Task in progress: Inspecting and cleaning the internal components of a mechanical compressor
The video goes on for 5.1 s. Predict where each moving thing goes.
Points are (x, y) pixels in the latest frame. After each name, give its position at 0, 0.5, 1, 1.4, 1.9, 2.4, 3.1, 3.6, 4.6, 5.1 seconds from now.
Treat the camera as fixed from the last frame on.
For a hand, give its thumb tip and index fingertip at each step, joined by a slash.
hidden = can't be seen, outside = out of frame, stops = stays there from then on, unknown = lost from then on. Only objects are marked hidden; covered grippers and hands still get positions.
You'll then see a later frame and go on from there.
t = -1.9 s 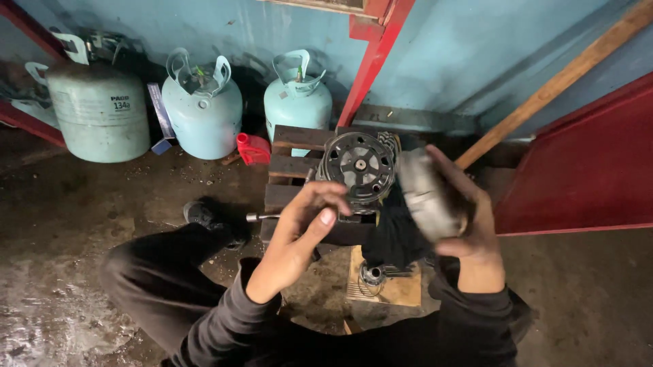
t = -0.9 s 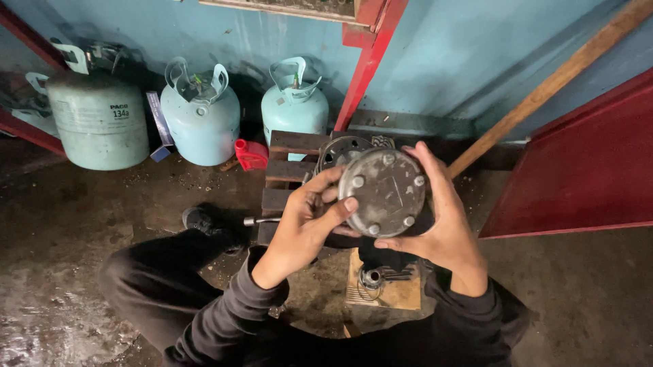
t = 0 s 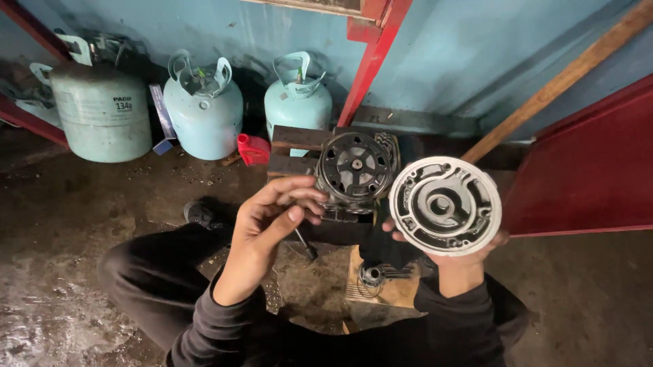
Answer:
round metal compressor end cover: (445, 206) (451, 207) (453, 206) (455, 196) (475, 174) (435, 152) (377, 140) (362, 138) (324, 175) (379, 156)
left hand: (302, 211)/(313, 179) (312, 216)/(323, 187) (319, 218)/(330, 193) (321, 202)/(328, 174) (289, 188)/(294, 167) (293, 192)/(298, 171) (314, 200)/(318, 176) (319, 193)/(322, 169) (353, 215)/(334, 143) (280, 201)/(256, 160)
right hand: (446, 251)/(409, 168) (458, 243)/(409, 163) (475, 234)/(412, 162) (497, 213)/(421, 153) (521, 208)/(470, 132) (469, 203)/(431, 116) (418, 211)/(386, 105) (427, 197)/(384, 111) (381, 215)/(358, 133) (412, 191)/(398, 119)

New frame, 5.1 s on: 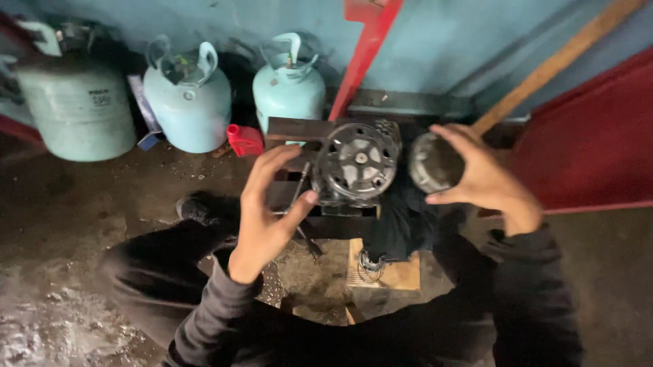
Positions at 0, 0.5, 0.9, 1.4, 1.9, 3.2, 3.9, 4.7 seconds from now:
round metal compressor end cover: (437, 163) (357, 183) (288, 194) stops
thin black rubber O-ring: (373, 289) (373, 289) (373, 289) (373, 289) (360, 218) (369, 214) (388, 221) (463, 296)
left hand: (316, 196)/(299, 150) (385, 282)/(391, 256) (355, 255)/(357, 243) (344, 227)/(341, 226) (351, 220)/(347, 214) (373, 210)/(369, 202) (361, 207)/(362, 203) (419, 294)/(414, 297)
right hand: (436, 203)/(433, 130) (363, 208)/(341, 139) (431, 117)/(434, 108) (399, 187)/(397, 197) (371, 219)/(374, 218) (366, 222)/(365, 227) (385, 199)/(385, 199) (449, 288)/(450, 281)

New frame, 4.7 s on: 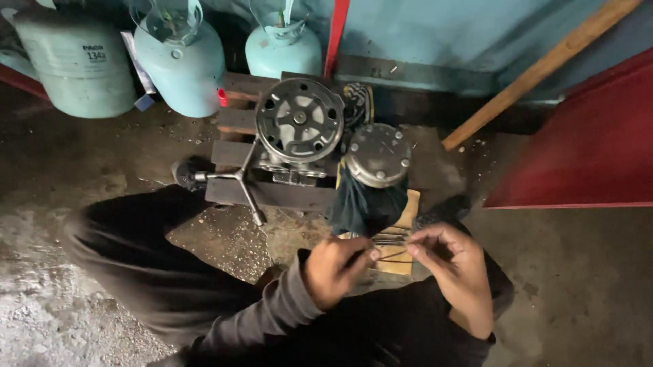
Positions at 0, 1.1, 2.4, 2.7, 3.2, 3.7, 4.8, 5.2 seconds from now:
round metal compressor end cover: (377, 155) (388, 186) (389, 164) (392, 168) stops
thin black rubber O-ring: (389, 248) (368, 239) hidden hidden (370, 284) (371, 265) (379, 282) (378, 281)
dark cloth with yellow lettering: (367, 205) (367, 205) (367, 205) (367, 205) (385, 239) (396, 234) (389, 238) (388, 240)
left hand: (375, 258)/(373, 262) (369, 262)/(364, 240) (364, 298)/(364, 293) (362, 298)/(364, 292) (361, 288)/(362, 282) (358, 259)/(363, 257) (349, 291)/(350, 285) (385, 279)/(382, 243)
right hand: (410, 249)/(410, 242) (372, 223)/(401, 164) (398, 157)/(387, 164) (403, 164)/(418, 175) (397, 232)/(409, 220) (404, 256)/(403, 233) (410, 255)/(421, 237) (399, 273)/(402, 250)

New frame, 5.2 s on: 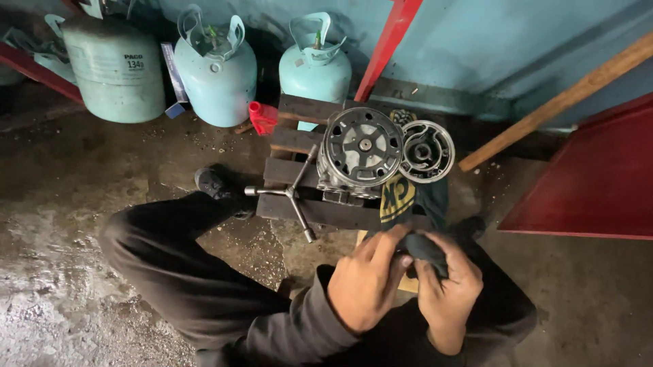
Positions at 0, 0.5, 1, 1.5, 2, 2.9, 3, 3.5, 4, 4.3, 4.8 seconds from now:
thin black rubber O-ring: (398, 265) (397, 263) (397, 261) (396, 256) (393, 259) (388, 265) (381, 265) hidden hidden hidden hidden
left hand: (406, 262)/(407, 225) (391, 263)/(373, 260) (391, 247)/(385, 228) (388, 231)/(392, 234) (354, 225)/(359, 201) (395, 241)/(384, 257) (391, 233)/(378, 255) (367, 257)/(389, 239) (401, 239)/(392, 257) (378, 230)/(384, 252) (418, 257)/(406, 260)
right hand: (420, 259)/(425, 236) (416, 276)/(421, 248) (417, 257)/(417, 222) (409, 247)/(419, 214) (419, 246)/(426, 217) (408, 257)/(417, 223) (406, 262)/(411, 225) (420, 261)/(421, 223) (413, 261)/(423, 226) (428, 259)/(438, 222) (424, 259)/(429, 223)

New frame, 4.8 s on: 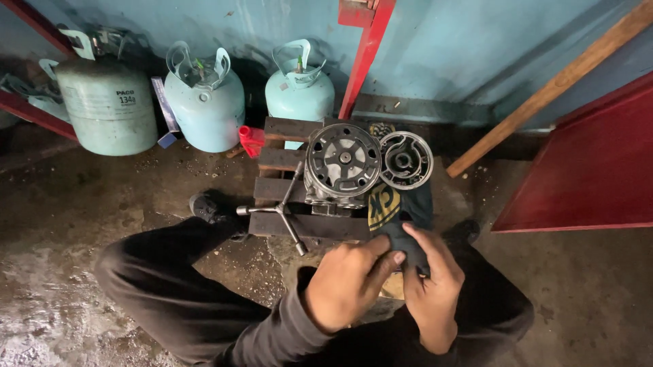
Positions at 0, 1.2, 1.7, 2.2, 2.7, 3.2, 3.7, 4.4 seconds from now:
left hand: (396, 262)/(386, 265) (372, 272)/(379, 263) (380, 244)/(385, 259) (359, 274)/(370, 288) (384, 248)/(384, 251) (375, 270)/(387, 271) (357, 230)/(390, 248) (352, 248)/(358, 247)
right hand: (407, 264)/(407, 229) (406, 262)/(406, 223) (407, 259)/(411, 225) (407, 244)/(418, 220) (404, 255)/(405, 224) (411, 243)/(425, 221) (411, 251)/(416, 222) (398, 250)/(404, 223)

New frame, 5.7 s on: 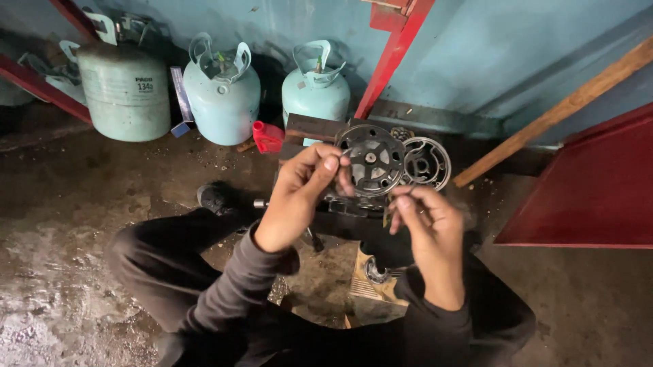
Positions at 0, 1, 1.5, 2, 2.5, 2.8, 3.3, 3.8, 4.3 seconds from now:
left hand: (332, 157)/(346, 161) (338, 160)/(340, 160) (335, 161)/(336, 154) (329, 158)/(332, 148) (333, 158)/(341, 147) (334, 156)/(340, 146) (333, 155)/(338, 143) (335, 166)/(341, 146) (338, 181)/(340, 146)
right hand: (402, 198)/(395, 188) (410, 189)/(417, 174) (408, 181)/(418, 165) (403, 173)/(409, 156) (405, 171)/(410, 157) (405, 170)/(410, 157) (408, 173)/(410, 160) (407, 191)/(412, 165) (398, 200)/(407, 169)

